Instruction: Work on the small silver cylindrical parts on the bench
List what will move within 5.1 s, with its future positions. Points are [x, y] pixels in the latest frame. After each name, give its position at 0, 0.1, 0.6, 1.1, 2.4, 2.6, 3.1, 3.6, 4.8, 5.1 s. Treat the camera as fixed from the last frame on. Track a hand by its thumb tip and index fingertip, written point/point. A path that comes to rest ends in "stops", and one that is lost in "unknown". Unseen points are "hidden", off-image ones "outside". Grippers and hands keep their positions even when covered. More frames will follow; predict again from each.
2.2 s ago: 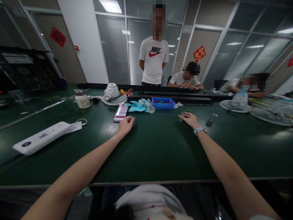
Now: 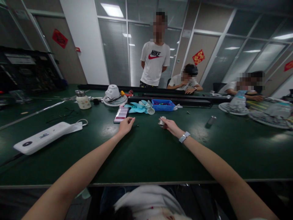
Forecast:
small silver metal cylinder: [162, 122] [169, 120] [186, 117] [185, 118] [185, 118] [185, 117] [153, 124] [147, 133] [183, 118] [183, 118]
tiny dark metal pin: [137, 126] [137, 126] [137, 126] [137, 126] [186, 114] [181, 115] [168, 121] [148, 129] [137, 126] [137, 126]
left hand: [135, 118]/[134, 120] [135, 118]/[134, 120] [135, 119]/[135, 121] [133, 118]/[134, 120] [135, 118]/[135, 121] [135, 119]/[135, 121] [145, 123]/[144, 120] [148, 127]/[148, 127] [136, 118]/[136, 121] [134, 118]/[135, 120]
right hand: [160, 119]/[159, 121] [168, 114]/[167, 118] [182, 117]/[186, 114] [140, 127]/[142, 122] [187, 113]/[187, 114] [182, 115]/[187, 113] [151, 125]/[152, 121] [143, 138]/[146, 132] [178, 114]/[188, 107] [139, 127]/[140, 122]

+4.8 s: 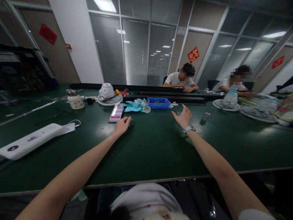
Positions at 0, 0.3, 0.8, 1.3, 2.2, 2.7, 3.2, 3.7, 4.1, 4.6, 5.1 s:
small silver metal cylinder: [178, 115] [178, 115] [178, 115] [178, 115] [153, 123] [142, 134] [142, 134] [149, 125] [156, 125] [153, 123] [157, 118]
tiny dark metal pin: [133, 125] [133, 125] [160, 117] [179, 111] [160, 121] [144, 129] [133, 122] [131, 125] stops
left hand: [131, 117]/[132, 120] [129, 116]/[130, 119] [130, 117]/[130, 119] [131, 118]/[131, 120] [141, 123]/[139, 120] [144, 130]/[144, 130] [133, 121]/[131, 122] [130, 116]/[128, 116] stops
right hand: [173, 112]/[183, 105] [134, 125]/[135, 121] [160, 116]/[160, 116] [180, 111]/[180, 111] [152, 125]/[153, 120] [140, 138]/[141, 132] [140, 139]/[140, 131] [151, 121]/[147, 122] [155, 118]/[149, 125] [156, 119]/[149, 121] [155, 122]/[155, 114]

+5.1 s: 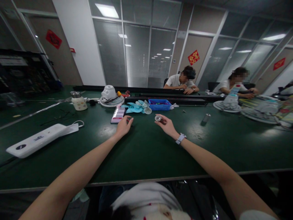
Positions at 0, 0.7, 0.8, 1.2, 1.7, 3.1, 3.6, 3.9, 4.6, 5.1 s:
small silver metal cylinder: [158, 119] [183, 116] [183, 117] [183, 117] [183, 117] [146, 130] [143, 135] [143, 134] [156, 124] [183, 117]
tiny dark metal pin: [132, 126] [132, 126] [132, 126] [132, 126] [155, 117] [147, 126] [143, 123] [135, 125] [132, 125] [132, 125]
left hand: [133, 119]/[131, 118] [133, 119]/[131, 118] [133, 119]/[131, 118] [131, 117]/[130, 117] [132, 118]/[131, 118] [144, 129]/[144, 124] [143, 125]/[143, 124] [135, 124]/[133, 124] [132, 118]/[131, 120] [132, 118]/[131, 121]
right hand: [156, 122]/[156, 115] [180, 116]/[185, 115] [179, 114]/[189, 110] [134, 127]/[136, 122] [156, 117]/[155, 116] [143, 134]/[144, 129] [141, 140]/[143, 133] [141, 140]/[143, 133] [153, 121]/[153, 122] [178, 116]/[182, 116]

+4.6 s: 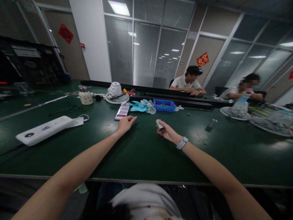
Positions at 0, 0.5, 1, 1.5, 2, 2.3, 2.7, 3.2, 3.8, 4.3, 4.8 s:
small silver metal cylinder: [160, 125] [188, 120] [185, 120] [185, 120] [185, 120] [185, 120] [185, 120] [186, 120] [146, 136] [146, 136] [155, 127]
tiny dark metal pin: [136, 124] [136, 124] [136, 124] [154, 117] [186, 116] [186, 115] [186, 116] [173, 122] [149, 132] [140, 121] hidden
left hand: [136, 117]/[134, 118] [136, 117]/[134, 120] [134, 115]/[134, 120] [134, 116]/[135, 120] [134, 116]/[135, 120] [135, 116]/[135, 120] [135, 116]/[135, 120] [136, 116]/[135, 119] [148, 134]/[149, 132] [140, 121]/[137, 120] [138, 120]/[134, 118]
right hand: [157, 121]/[157, 123] [183, 118]/[187, 119] [145, 123]/[146, 118] [154, 118]/[154, 119] [187, 115]/[187, 116] [187, 115]/[187, 115] [187, 116]/[187, 117] [180, 119]/[183, 118] [143, 139]/[146, 136] [143, 140]/[145, 133] [153, 128]/[154, 124]

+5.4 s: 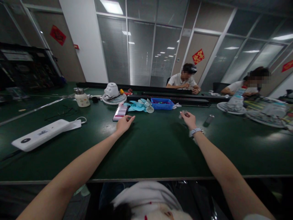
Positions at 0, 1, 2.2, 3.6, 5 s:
small silver metal cylinder: [182, 115] [187, 117] [187, 117] [187, 115] [145, 131]
tiny dark metal pin: hidden [133, 124] [188, 112] hidden [136, 123]
left hand: [134, 116]/[132, 118] [128, 117]/[132, 120] [128, 117]/[131, 120] [129, 117]/[132, 120] [136, 122]/[133, 121]
right hand: [180, 112]/[182, 114] [131, 124]/[133, 122] [190, 112]/[189, 111] [184, 117]/[190, 112] [142, 136]/[142, 129]

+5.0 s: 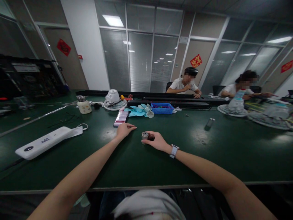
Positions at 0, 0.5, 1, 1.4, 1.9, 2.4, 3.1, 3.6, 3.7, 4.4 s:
small silver metal cylinder: [145, 137] [156, 126] [182, 117] [181, 120] stops
tiny dark metal pin: [136, 128] [133, 128] [133, 128] [133, 128] [132, 127] [138, 127] [182, 115] [182, 116] [182, 115] hidden
left hand: [136, 127]/[134, 126] [132, 121]/[131, 123] [132, 120]/[132, 124] [132, 120]/[132, 124] [131, 120]/[132, 125] [132, 120]/[132, 124] [133, 121]/[133, 125] stops
right hand: [143, 142]/[142, 134] [156, 123]/[151, 127] [179, 117]/[181, 116] [178, 117]/[186, 112] [130, 128]/[131, 127] [139, 128]/[138, 127] [182, 115]/[181, 115] [183, 115]/[182, 115] [183, 115]/[182, 115] [179, 120]/[183, 119]

